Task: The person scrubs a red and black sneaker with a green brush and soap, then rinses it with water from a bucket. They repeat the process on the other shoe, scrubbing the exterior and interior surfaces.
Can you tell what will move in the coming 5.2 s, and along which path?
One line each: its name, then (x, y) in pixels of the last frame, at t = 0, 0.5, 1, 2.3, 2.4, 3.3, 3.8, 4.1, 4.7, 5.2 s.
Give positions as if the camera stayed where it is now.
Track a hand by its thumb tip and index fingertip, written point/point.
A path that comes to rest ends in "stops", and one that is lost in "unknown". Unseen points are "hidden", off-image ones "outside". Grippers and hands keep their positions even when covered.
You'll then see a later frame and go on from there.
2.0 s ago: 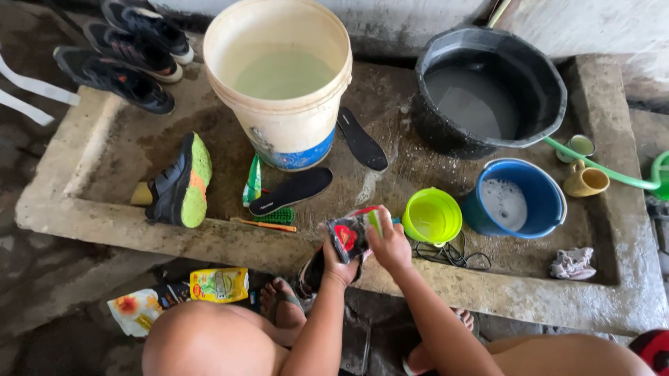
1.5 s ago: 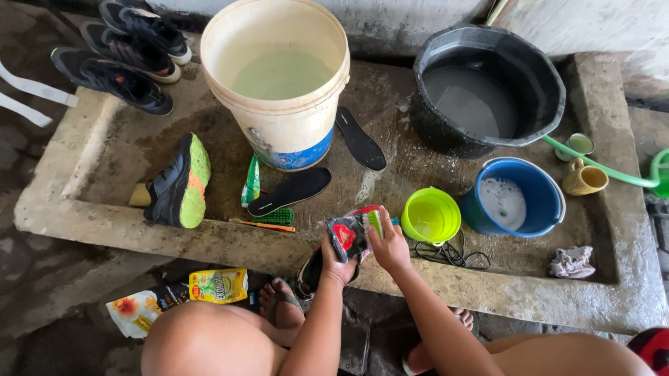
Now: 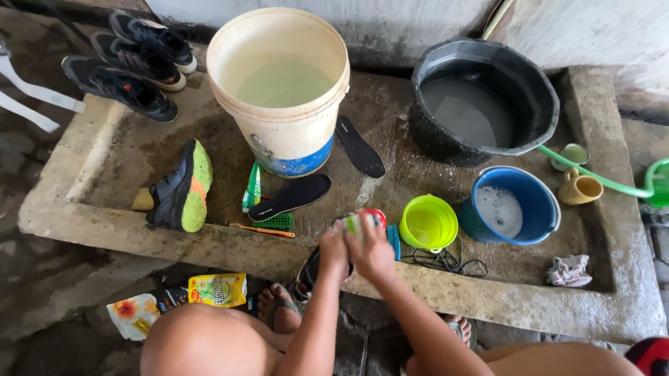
red and black sneaker: (332, 257) (331, 260) (340, 253) (334, 251) (336, 252) (346, 235) (336, 247) (344, 243) (337, 255) (339, 255)
green scrub brush: (353, 227) (366, 222) (384, 225) (375, 218) (363, 222) (384, 224) (362, 220) (376, 223) stops
left hand: (343, 218)/(356, 229) (351, 224)/(357, 230) (362, 224)/(370, 226) (359, 223)/(367, 230) (355, 218)/(366, 229) (333, 217)/(347, 221) (347, 229)/(354, 231) (349, 224)/(352, 224) (349, 223)/(354, 238) (353, 227)/(359, 236)
right hand: (345, 236)/(359, 210) (364, 229)/(374, 209) (385, 224)/(389, 214) (371, 217)/(383, 202) (358, 235)/(374, 212) (376, 231)/(391, 210) (353, 228)/(368, 211) (371, 225)/(379, 211) (371, 229)/(379, 213) (371, 234)/(384, 212)

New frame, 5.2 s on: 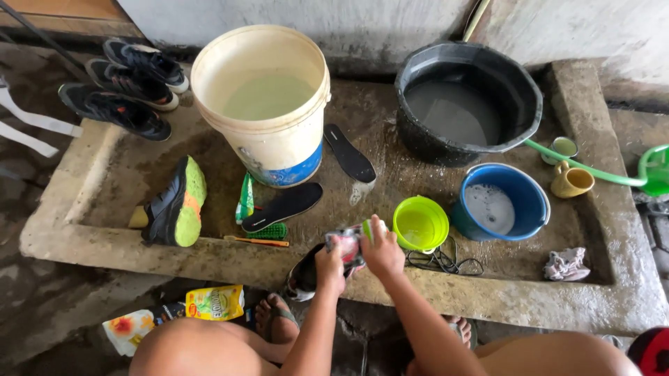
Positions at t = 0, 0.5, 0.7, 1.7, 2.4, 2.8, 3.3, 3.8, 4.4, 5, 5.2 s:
red and black sneaker: (330, 261) (332, 258) (331, 260) (345, 254) (354, 230) (364, 221) (363, 228) (384, 240) (367, 220) (372, 225) (365, 222)
green scrub brush: (368, 232) (357, 232) (343, 235) (399, 211) (485, 191) (364, 213) (381, 194) (389, 209) (370, 226) (381, 198) (367, 227)
left hand: (342, 232)/(350, 241) (343, 234)/(344, 238) (337, 231)/(338, 239) (345, 246)/(338, 251) (344, 231)/(343, 226) (356, 222)/(360, 217) (368, 226)/(370, 219) (379, 223)/(389, 225) (351, 214)/(334, 194) (356, 212)/(370, 208) (342, 212)/(354, 207)
right hand: (363, 238)/(375, 216) (349, 237)/(357, 221) (338, 240)/(344, 218) (400, 217)/(392, 202) (487, 186)/(496, 189) (361, 224)/(363, 201) (377, 204)/(380, 179) (385, 222)/(393, 190) (366, 238)/(370, 203) (375, 213)/(384, 177) (364, 245)/(364, 206)

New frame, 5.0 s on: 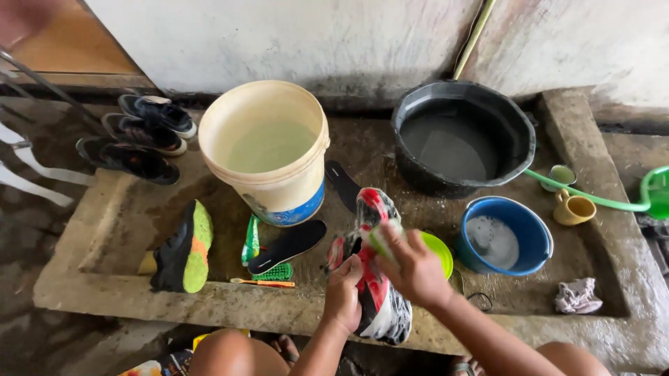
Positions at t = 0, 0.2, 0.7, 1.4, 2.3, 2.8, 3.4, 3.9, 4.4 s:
green scrub brush: (383, 243) (371, 275) (387, 254) (375, 267) (373, 276) (381, 270) (385, 247) (379, 254) (380, 259)
left hand: (359, 256)/(373, 252) (346, 255)/(358, 250) (347, 250)/(352, 245) (349, 242)/(363, 236) (332, 242)/(374, 252) (334, 244)/(345, 244) (334, 241)/(378, 245) stops
right hand: (378, 259)/(385, 223) (368, 293)/(367, 253) (385, 267)/(387, 232) (371, 282)/(361, 249) (373, 296)/(357, 260) (377, 282)/(363, 274) (380, 259)/(378, 230) (372, 265)/(370, 232) (374, 272)/(368, 240)

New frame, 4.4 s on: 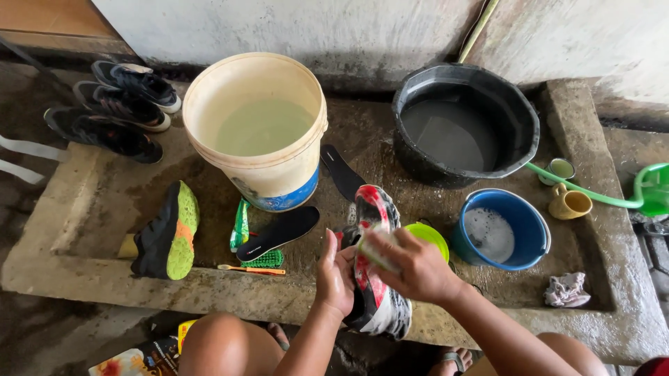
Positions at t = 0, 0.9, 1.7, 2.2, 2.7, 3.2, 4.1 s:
red and black sneaker: (376, 263) (372, 261) (373, 261) (375, 262) (375, 260) (367, 274) (370, 283)
green scrub brush: (378, 254) (373, 265) (391, 246) (385, 245) (398, 232) (387, 243) (390, 242)
left hand: (327, 232)/(374, 241) (324, 231)/(368, 240) (327, 235)/(374, 242) (330, 237)/(375, 242) (340, 235)/(368, 226) (386, 272)/(387, 253) (388, 290)/(399, 273)
right hand: (371, 267)/(366, 234) (370, 280)/(357, 248) (394, 262)/(384, 225) (385, 262)/(380, 224) (393, 247)/(396, 216) (384, 262)/(383, 220) (383, 255)/(385, 220)

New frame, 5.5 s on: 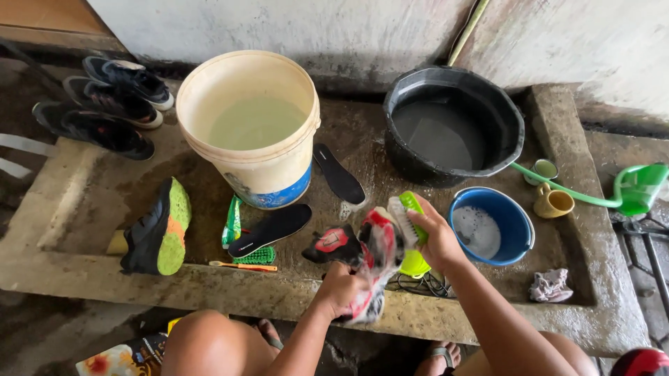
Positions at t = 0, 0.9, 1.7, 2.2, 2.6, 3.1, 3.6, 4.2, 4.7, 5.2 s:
red and black sneaker: (368, 263) (348, 272) (360, 246) (337, 235) (346, 243) (343, 241) stops
green scrub brush: (409, 217) (367, 240) (391, 217) (363, 245) (370, 235) (374, 225) (364, 226) (360, 249) (366, 249) (365, 238)
left hand: (364, 288)/(365, 287) (348, 249)/(352, 269) (377, 231)/(365, 237) (338, 224)/(311, 220) (356, 223)/(366, 216) (351, 215)/(362, 215) (353, 214)/(362, 211) (337, 211)/(351, 213) (338, 211)/(347, 209) (345, 213)/(343, 209)
right hand: (410, 215)/(405, 195) (364, 251)/(366, 221) (391, 213)/(407, 196) (349, 259)/(372, 228) (361, 239)/(382, 212) (358, 233)/(375, 207) (353, 229)/(372, 203) (353, 255)/(372, 230) (361, 249)/(377, 226) (359, 237)/(376, 219)

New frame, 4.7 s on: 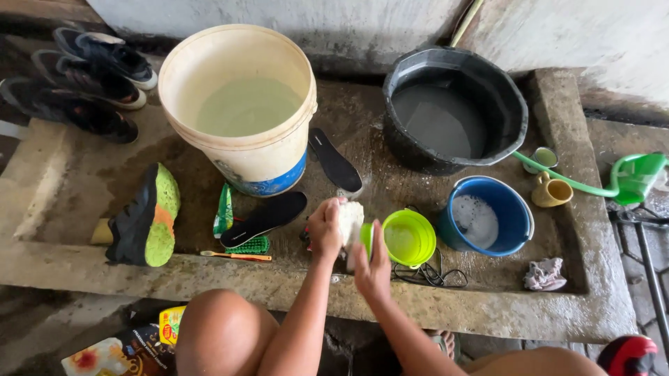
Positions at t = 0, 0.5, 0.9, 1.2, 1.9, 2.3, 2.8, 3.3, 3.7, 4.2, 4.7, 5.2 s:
red and black sneaker: (344, 228) (341, 227) (346, 232) (340, 225) (335, 230) (333, 234) (342, 237) (343, 241) (348, 242) (353, 241) (342, 240) (335, 240)
green scrub brush: (365, 241) (363, 229) (375, 210) (354, 248) (361, 235) (365, 251) (362, 212) (350, 218) (353, 215) (379, 229) (351, 241) (356, 246)
left hand: (335, 201)/(345, 199) (343, 203)/(341, 198) (351, 207)/(349, 203) (335, 200)/(335, 196) (329, 206)/(328, 203) (319, 210)/(319, 206) (346, 213)/(339, 206) (314, 206)/(343, 210) (332, 212)/(355, 217) (347, 213)/(346, 233) (314, 212)/(324, 220) (306, 214)/(319, 220)
right hand: (360, 241)/(376, 217) (358, 228)/(375, 209) (373, 203)/(386, 193) (352, 245)/(370, 230) (360, 229)/(374, 218) (362, 259)/(359, 249) (355, 221)/(373, 196) (349, 234)/(346, 219) (357, 233)/(347, 216) (381, 239)/(375, 211) (350, 253)/(352, 230) (356, 259)/(361, 237)

